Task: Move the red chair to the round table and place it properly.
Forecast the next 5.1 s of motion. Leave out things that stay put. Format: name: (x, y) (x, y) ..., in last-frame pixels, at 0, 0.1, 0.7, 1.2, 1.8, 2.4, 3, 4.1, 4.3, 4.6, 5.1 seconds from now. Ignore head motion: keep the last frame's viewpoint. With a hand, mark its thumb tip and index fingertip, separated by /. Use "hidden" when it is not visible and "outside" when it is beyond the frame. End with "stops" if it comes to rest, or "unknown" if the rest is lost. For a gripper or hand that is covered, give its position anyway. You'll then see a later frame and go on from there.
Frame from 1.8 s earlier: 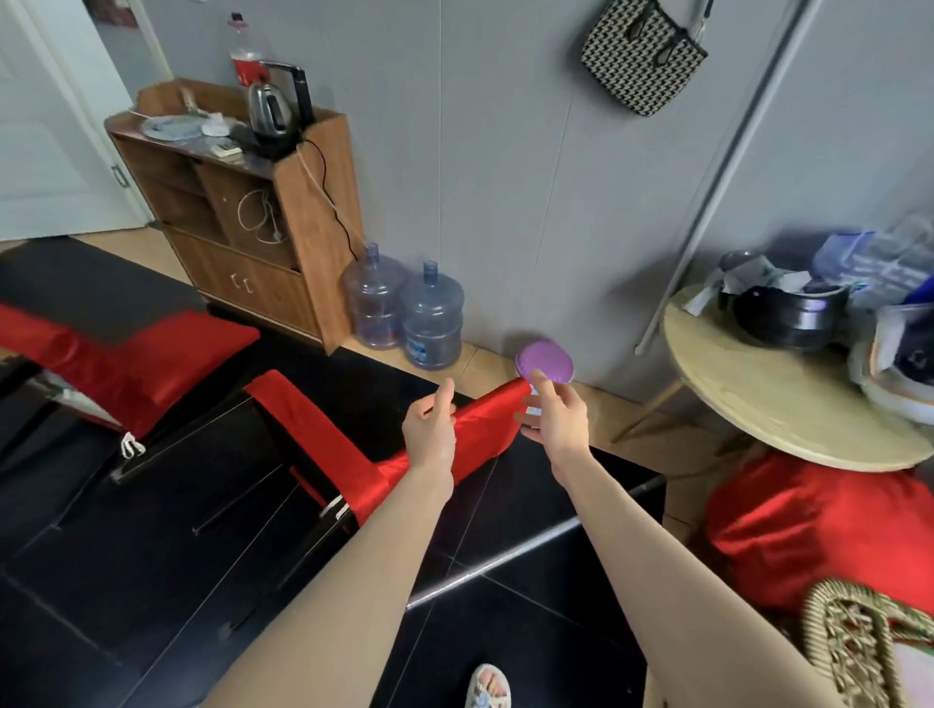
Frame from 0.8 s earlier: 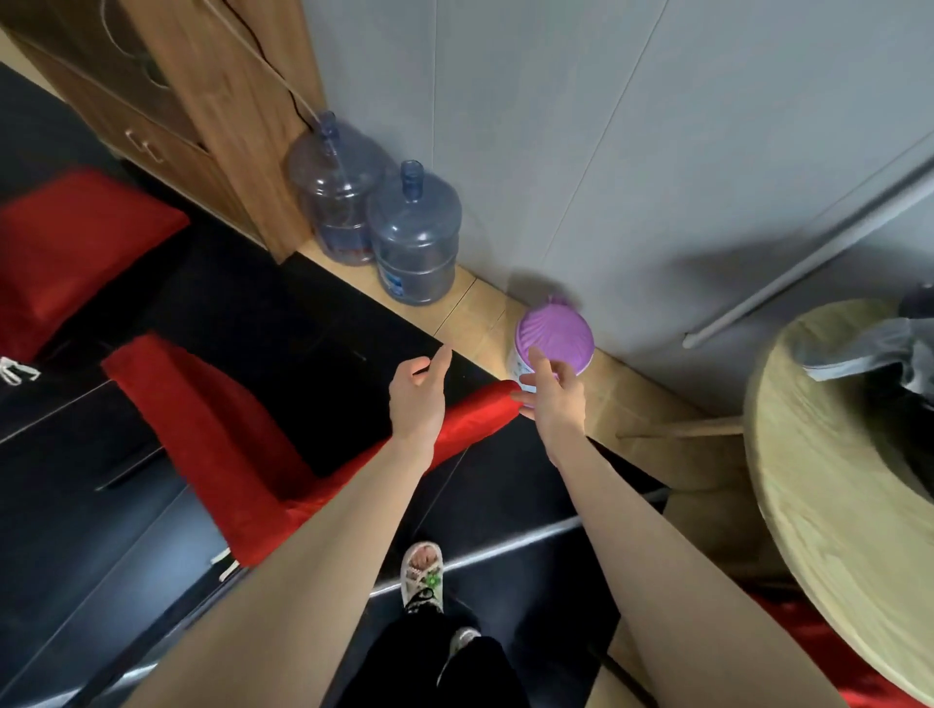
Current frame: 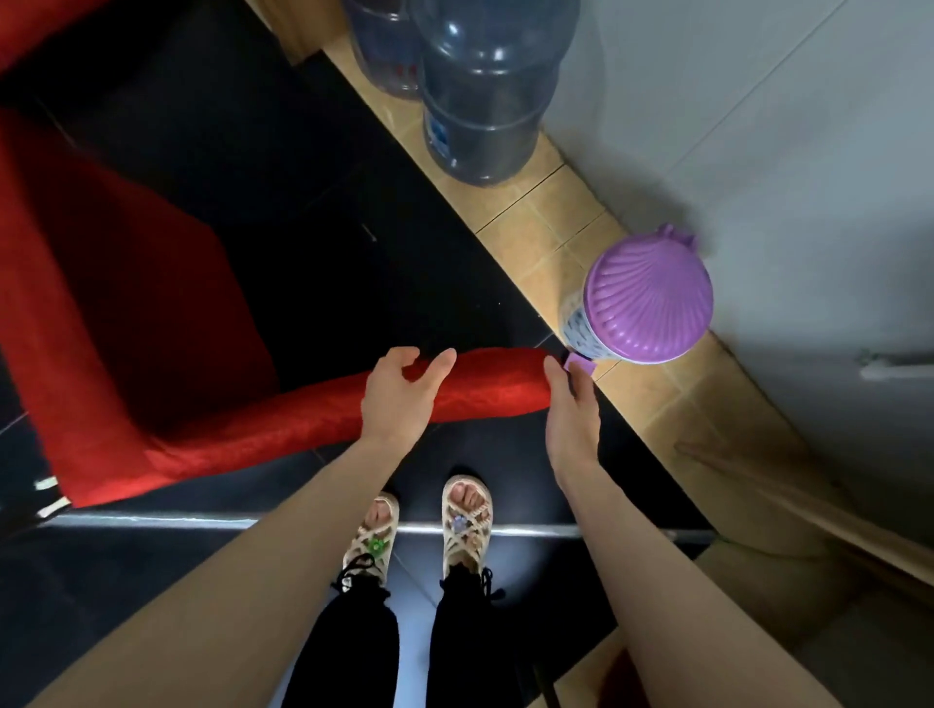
red covered chair: (175, 394) (175, 394) (253, 412) (262, 415) (263, 415) (251, 418) (185, 398) outside outside outside outside
left hand: (447, 345)/(418, 343) (451, 340)/(422, 337) (465, 357)/(443, 373) (468, 362)/(433, 379) (479, 374)/(429, 360) (460, 349)/(418, 372) (400, 310)/(351, 343) unknown
right hand: (549, 356)/(563, 354) (544, 357)/(565, 351) (524, 347)/(531, 346) (521, 360)/(532, 351) (522, 366)/(538, 354) (516, 353)/(534, 347) (475, 294)/(519, 289) unknown

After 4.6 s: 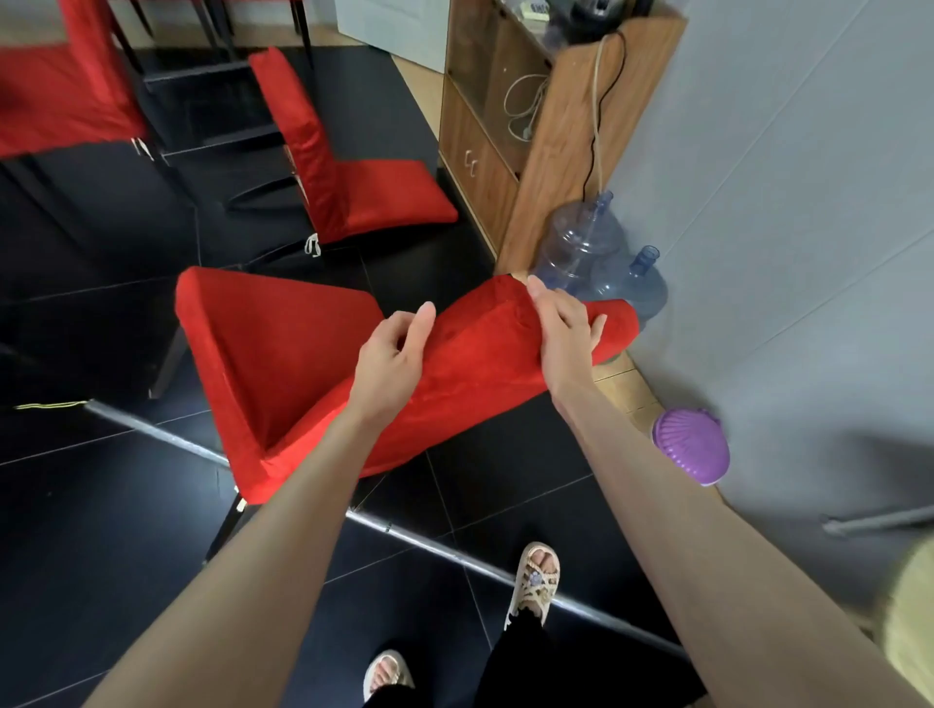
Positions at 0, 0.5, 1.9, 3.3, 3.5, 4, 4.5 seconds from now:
red covered chair: (336, 382) (270, 430) (343, 425) (216, 478) (191, 496) (147, 528) (154, 538)
left hand: (428, 307)/(433, 341) (382, 306)/(387, 323) (286, 335)/(273, 350) (122, 434)/outside (82, 458)/outside (64, 519)/outside (58, 532)/outside
right hand: (526, 278)/(507, 288) (441, 300)/(435, 300) (417, 327)/(446, 304) (246, 390)/(317, 330) (215, 405)/(291, 341) (176, 443)/(260, 359) (182, 449)/(259, 368)

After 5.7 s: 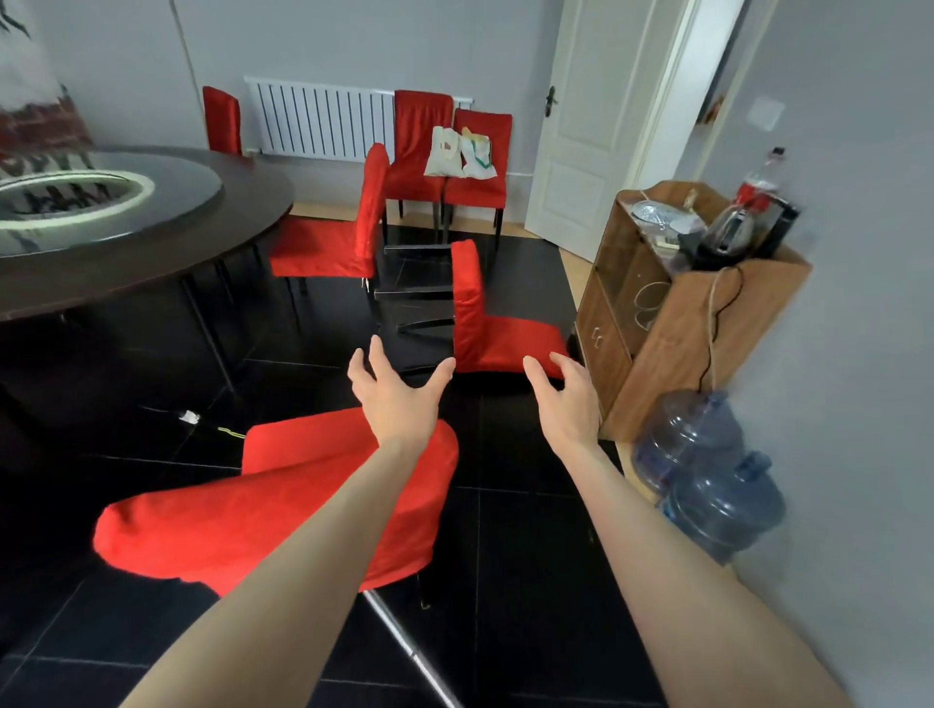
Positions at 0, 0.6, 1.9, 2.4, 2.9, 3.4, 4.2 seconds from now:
left hand: (448, 356)/(375, 335) (575, 286)/(519, 269) (599, 194)/(567, 192) (571, 203)/(546, 205) (557, 240)/(537, 244) (550, 294)/(532, 299) (544, 350)/(528, 367)
right hand: (530, 355)/(550, 347) (636, 282)/(647, 288) (622, 196)/(624, 203) (590, 207)/(593, 215) (574, 246)/(578, 255) (564, 301)/(568, 308) (561, 349)/(572, 355)

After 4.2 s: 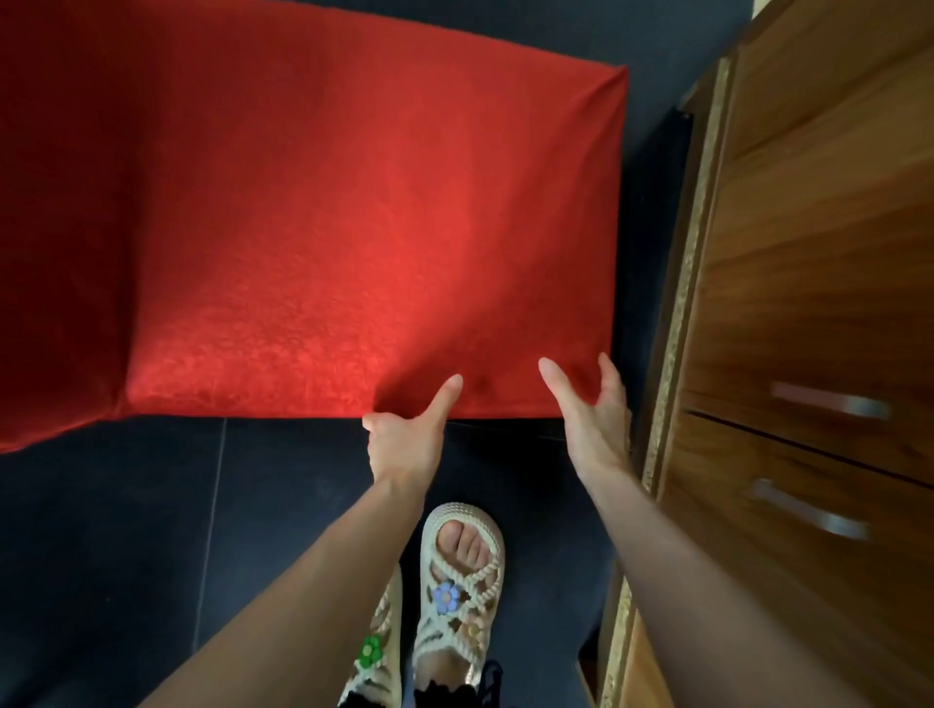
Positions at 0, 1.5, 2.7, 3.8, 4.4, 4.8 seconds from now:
red covered chair: (292, 234) (314, 265) outside hidden hidden hidden
left hand: (453, 370)/(379, 411) (440, 390)/(437, 390) (308, 632)/(361, 586) unknown
right hand: (546, 359)/(604, 346) (540, 380)/(575, 375) (617, 605)/(679, 554) unknown

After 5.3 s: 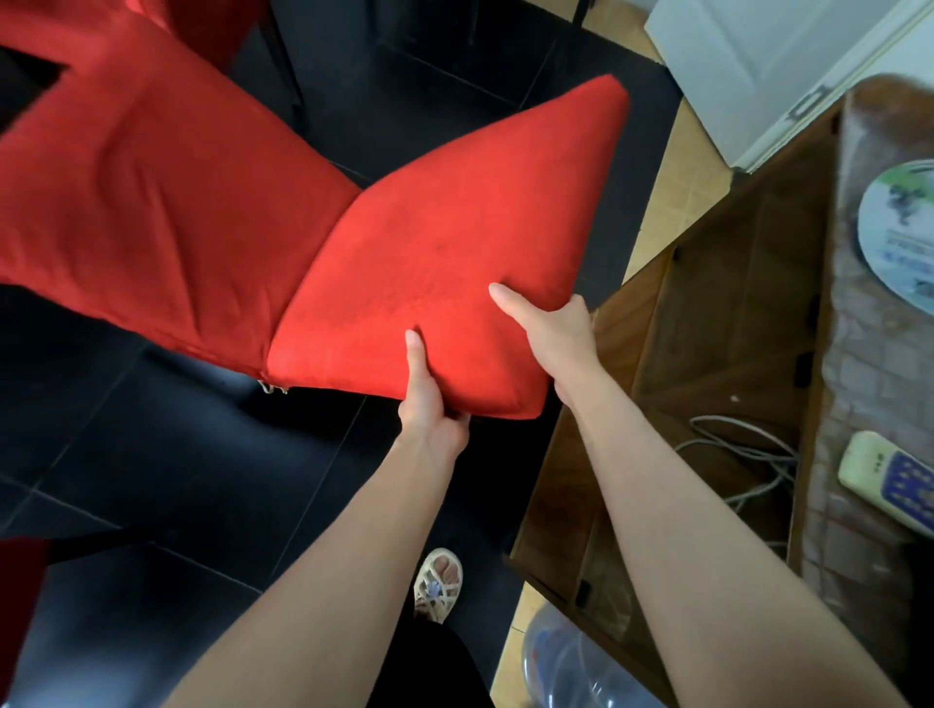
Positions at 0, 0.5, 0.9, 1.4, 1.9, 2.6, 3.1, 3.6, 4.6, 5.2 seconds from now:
red covered chair: (358, 263) (303, 267) (303, 261) (225, 197) (127, 130) (137, 74) (166, 42) (129, 9) outside outside
left hand: (421, 318)/(442, 360) (410, 312)/(426, 360) (426, 321)/(410, 389) (263, 212)/(230, 310) (154, 139)/(122, 235) (73, 87)/(57, 183) (6, 75)/(10, 164) outside outside outside
right hand: (493, 278)/(549, 286) (471, 265)/(512, 283) (481, 263)/(507, 296) (335, 146)/(410, 185) (211, 67)/(316, 125) (167, 38)/(323, 100) outside/(346, 8) outside outside outside

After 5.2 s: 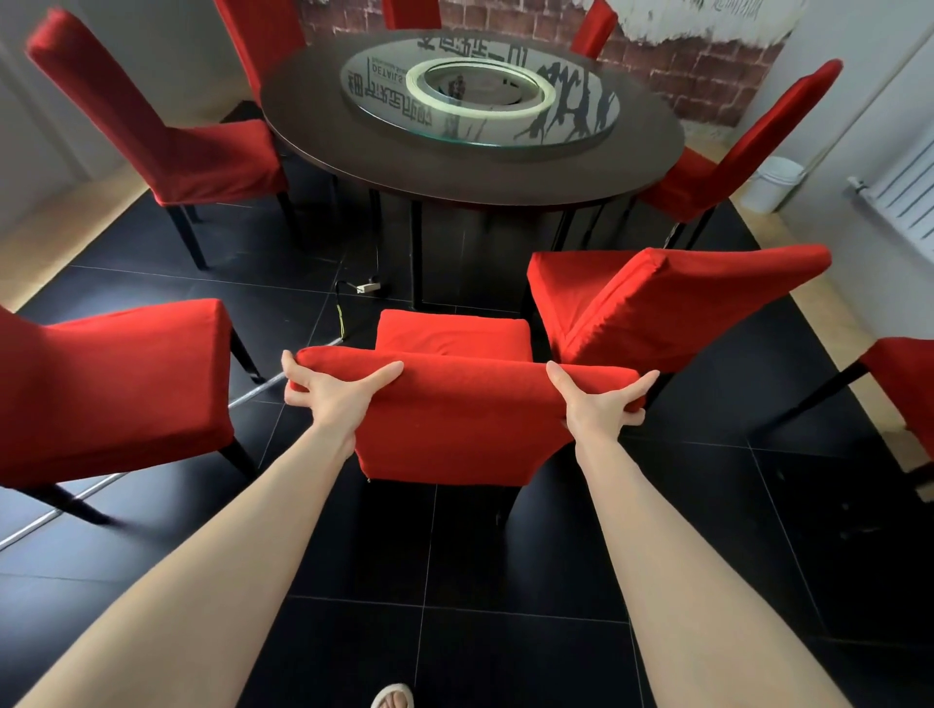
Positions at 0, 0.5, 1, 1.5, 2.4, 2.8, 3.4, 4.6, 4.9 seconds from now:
red covered chair: (460, 404) (450, 379) (462, 334) (486, 291) (500, 247) (500, 239) (501, 227) (502, 221) (499, 218)
left hand: (404, 360)/(291, 343) (402, 331)/(296, 314) (422, 290)/(327, 272) (448, 250)/(362, 237) (465, 210)/(386, 201) (464, 199)/(386, 192) (464, 189)/(390, 182) stops
right hand: (543, 363)/(650, 365) (535, 338)/(637, 344) (543, 298)/(635, 304) (559, 257)/(637, 263) (563, 216)/(629, 220) (559, 207)/(623, 210) (559, 195)/(622, 198) stops

